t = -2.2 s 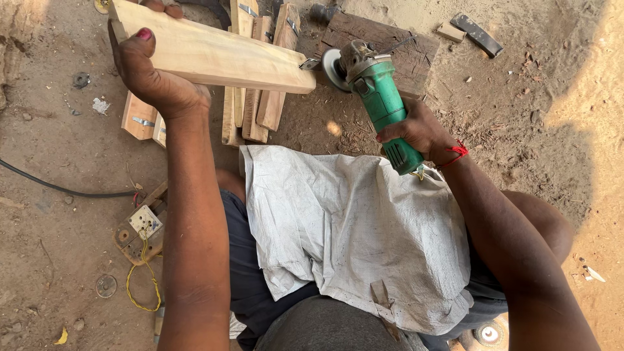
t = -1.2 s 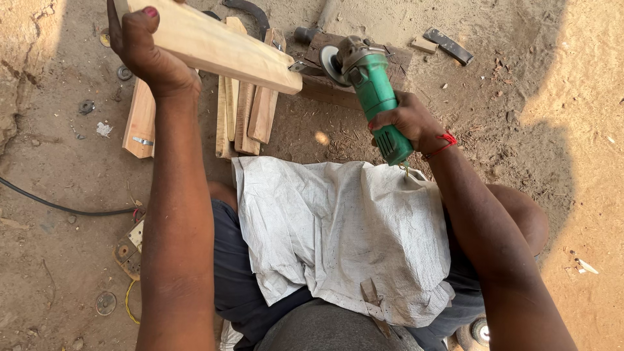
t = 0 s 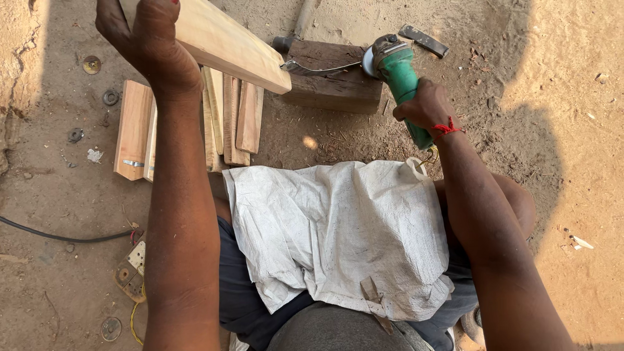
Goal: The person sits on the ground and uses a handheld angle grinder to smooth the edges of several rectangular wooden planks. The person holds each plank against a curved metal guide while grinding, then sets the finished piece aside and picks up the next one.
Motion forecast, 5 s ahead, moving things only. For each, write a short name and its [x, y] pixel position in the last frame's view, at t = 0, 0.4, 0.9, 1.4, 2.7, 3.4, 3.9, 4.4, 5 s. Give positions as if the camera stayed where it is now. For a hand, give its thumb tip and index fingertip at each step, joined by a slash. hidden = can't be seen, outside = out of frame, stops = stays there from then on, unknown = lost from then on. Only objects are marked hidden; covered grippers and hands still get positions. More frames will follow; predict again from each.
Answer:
green angle grinder: [402, 80] [408, 71] [397, 87] [396, 94] [397, 87] [405, 93] [409, 88] [393, 98] [382, 90]
wooden plank with curved metal blade: [215, 39] [241, 133] [284, 131] [285, 130] [290, 136] [290, 136] [280, 119] [265, 120] [257, 122]
left hand: outside [207, 125]/[209, 132] [263, 125]/[267, 135] [307, 130]/[316, 131] [415, 83]/[421, 95] [403, 122]/[375, 112] [286, 114]/[284, 109] [302, 127]/[280, 103] [408, 94]/[411, 103]
right hand: [397, 115]/[414, 94] [395, 106]/[411, 91] [399, 127]/[413, 102] [401, 130]/[412, 93] [398, 140]/[408, 100] [405, 139]/[416, 95] [407, 131]/[415, 99] [397, 142]/[410, 105] [381, 131]/[393, 120]

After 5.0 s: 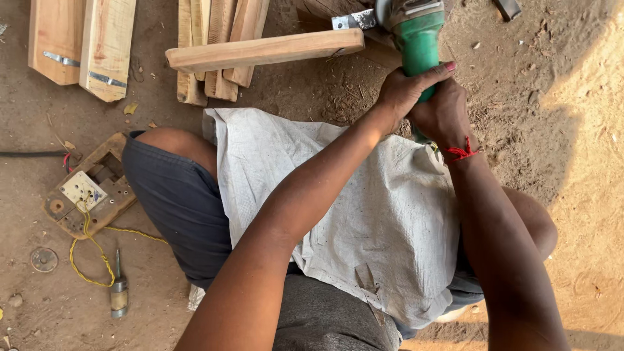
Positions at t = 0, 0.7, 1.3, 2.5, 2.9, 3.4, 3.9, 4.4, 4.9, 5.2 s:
green angle grinder: [420, 47] [399, 38] [419, 49] [410, 63] [409, 62] [401, 54] [409, 44] [406, 36] [395, 35] [398, 33]
left hand: [454, 66]/[446, 72] [442, 29]/[433, 41] [457, 63]/[449, 75] [451, 63]/[446, 60] [442, 69]/[440, 71] [440, 53]/[440, 56] [446, 47]/[447, 52] [442, 37]/[443, 44] [428, 37]/[430, 42] [435, 33]/[427, 40]
right hand: [401, 97]/[417, 86] [396, 86]/[414, 68] [407, 99]/[427, 89] [403, 120]/[434, 65] [396, 122]/[429, 80] [399, 112]/[428, 66] [407, 108]/[439, 68] [406, 104]/[440, 52] [397, 106]/[423, 63] [398, 99]/[421, 62]

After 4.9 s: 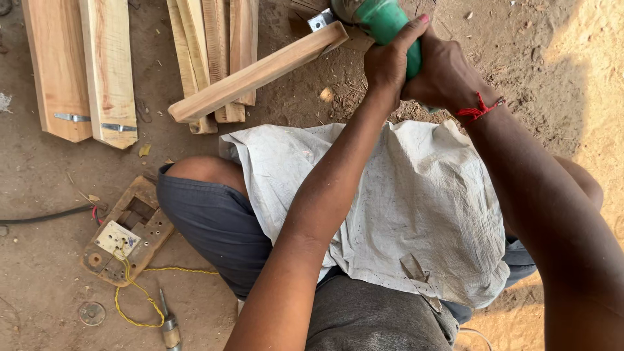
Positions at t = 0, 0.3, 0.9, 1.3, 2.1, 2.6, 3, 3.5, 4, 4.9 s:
green angle grinder: [387, 21] [389, 19] [408, 4] [414, 6] [408, 23] [424, 43] [400, 29] [394, 30] [384, 17] [394, 0]
left hand: [423, 17]/[423, 21] [428, 11]/[419, 20] outside outside/[442, 0] [438, 25]/[433, 32] [436, 11]/[431, 17] [432, 10]/[430, 13] [423, 30]/[420, 38] [420, 18]/[416, 24] outside
right hand: [402, 91]/[420, 43] [402, 84]/[417, 43] [415, 60]/[429, 12] [419, 58]/[436, 17] [404, 83]/[429, 44] [405, 73]/[427, 40] [406, 68]/[422, 30] [396, 84]/[410, 50] [399, 76]/[411, 39] [397, 55]/[413, 3]

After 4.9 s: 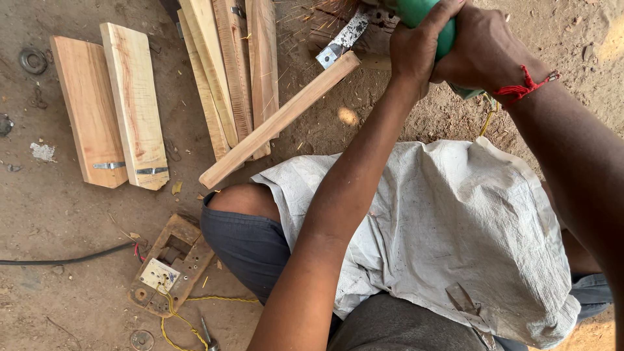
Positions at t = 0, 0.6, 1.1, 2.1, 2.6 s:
green angle grinder: [420, 12] [442, 30] [419, 33] [393, 9] [393, 24]
left hand: outside [471, 18]/[469, 23] [453, 39]/[446, 37] outside/[428, 0] [439, 11]/[429, 14]
right hand: [426, 68]/[442, 12] [435, 81]/[455, 51] [432, 91]/[455, 48] [423, 70]/[434, 40] [423, 80]/[433, 50]

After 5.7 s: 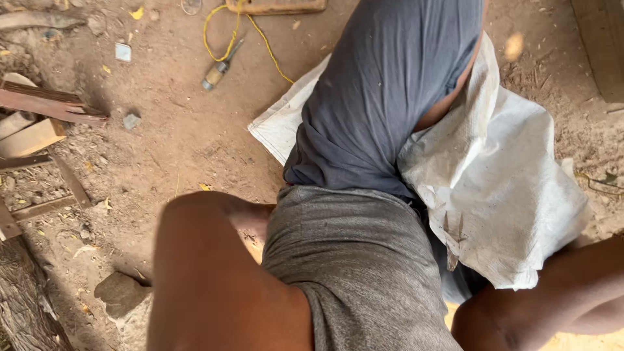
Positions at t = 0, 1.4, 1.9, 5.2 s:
white woven sack: [492, 180] [492, 180] [492, 180] [432, 149]
left hand: [319, 168]/[313, 172] [296, 203]/[295, 204] [299, 188]/[298, 188] [498, 141]/[492, 122]

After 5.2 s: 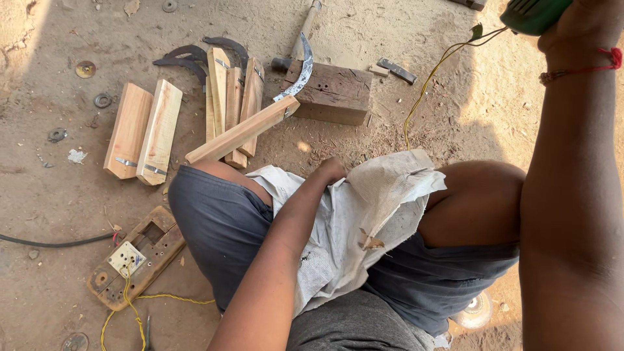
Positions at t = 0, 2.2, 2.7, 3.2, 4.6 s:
wooden plank with curved metal blade: [243, 131] [243, 131] [243, 131] [243, 131] [165, 109]
white woven sack: [346, 219] [356, 222] [337, 230] [357, 214] [367, 229]
left hand: [362, 176]/[347, 174] [441, 315]/[452, 302] [303, 297]/[302, 295] [346, 268]/[324, 252] [210, 109]/[194, 114]

